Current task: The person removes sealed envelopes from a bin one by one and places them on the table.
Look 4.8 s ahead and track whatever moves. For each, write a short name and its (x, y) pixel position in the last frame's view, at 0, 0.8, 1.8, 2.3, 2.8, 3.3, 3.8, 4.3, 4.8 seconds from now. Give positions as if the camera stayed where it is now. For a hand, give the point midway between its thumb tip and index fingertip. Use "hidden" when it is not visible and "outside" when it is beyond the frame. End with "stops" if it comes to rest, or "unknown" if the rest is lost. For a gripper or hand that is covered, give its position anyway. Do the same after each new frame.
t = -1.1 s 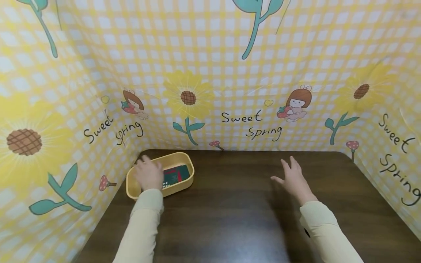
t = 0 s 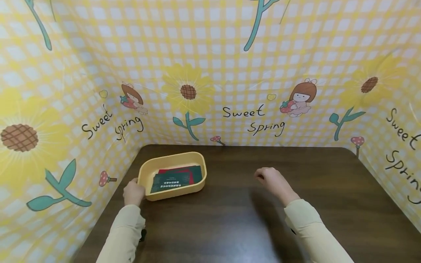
yellow plastic bin: (172, 176) (221, 184) (246, 194) stops
green envelope with small text: (170, 181) (170, 181) (235, 199) (236, 198) (237, 197) (238, 196) (240, 193) (256, 149) (289, 159)
left hand: (134, 183) (181, 182) (203, 190) (205, 191) (205, 186) stops
right hand: (249, 178) (236, 182) (245, 199) (246, 199) (246, 199) (246, 196) (250, 185) (269, 162) (291, 170)

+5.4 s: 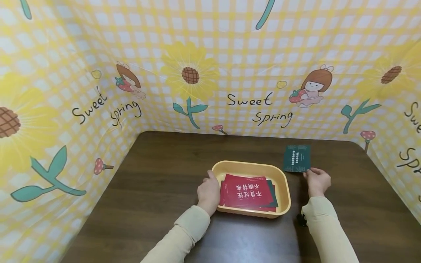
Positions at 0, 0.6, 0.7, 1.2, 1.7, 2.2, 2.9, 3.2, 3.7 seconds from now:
red envelope with white text: (247, 191) (247, 191) (247, 191) (247, 191) (247, 191) (248, 190) (247, 190) (248, 188) (247, 181)
right hand: (300, 170) (302, 170) (303, 170) (300, 168) (264, 166) (252, 183) (251, 185) (250, 185) (252, 175)

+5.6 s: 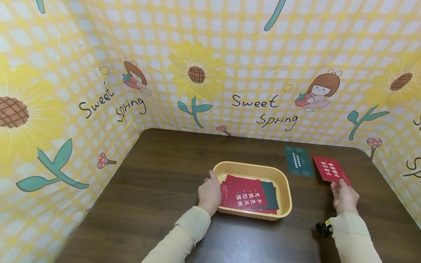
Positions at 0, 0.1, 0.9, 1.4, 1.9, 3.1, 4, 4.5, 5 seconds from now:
red envelope with white text: (244, 194) (244, 194) (244, 194) (244, 194) (244, 193) (244, 194) (244, 188) (245, 186) (247, 174)

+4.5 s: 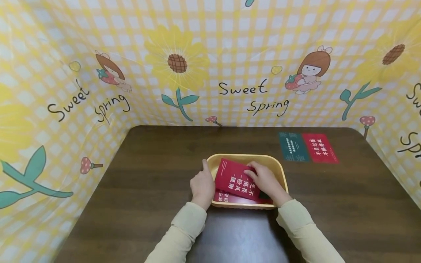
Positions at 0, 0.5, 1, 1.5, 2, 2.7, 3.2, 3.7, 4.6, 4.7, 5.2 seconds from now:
red envelope with white text: (237, 179) (239, 167) (249, 161) (293, 162) (302, 183) stops
right hand: (238, 170) (244, 161) (254, 155) (296, 162) (304, 187) (305, 188) (267, 169) (248, 180) (244, 182) stops

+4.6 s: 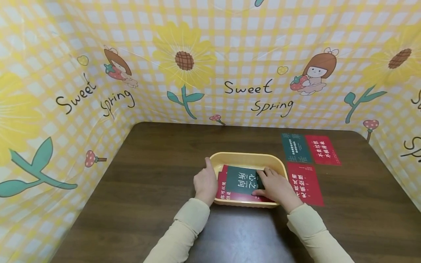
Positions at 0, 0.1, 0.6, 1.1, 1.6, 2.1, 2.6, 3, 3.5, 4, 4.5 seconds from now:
green envelope with large text: (247, 180) (247, 180) (247, 182) (249, 179) (256, 166) (306, 155) (348, 182) (341, 186) (338, 186) stops
right hand: (247, 181) (247, 181) (247, 180) (252, 172) (260, 166) (312, 161) (354, 183) (347, 188) (345, 188) (343, 192) (342, 191)

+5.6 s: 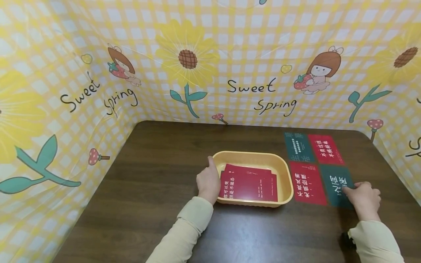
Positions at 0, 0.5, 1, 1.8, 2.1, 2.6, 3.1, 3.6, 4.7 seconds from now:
right hand: (340, 186) (281, 163) (250, 181) (250, 182) (249, 183) (250, 182) (252, 184) (253, 182) (254, 177)

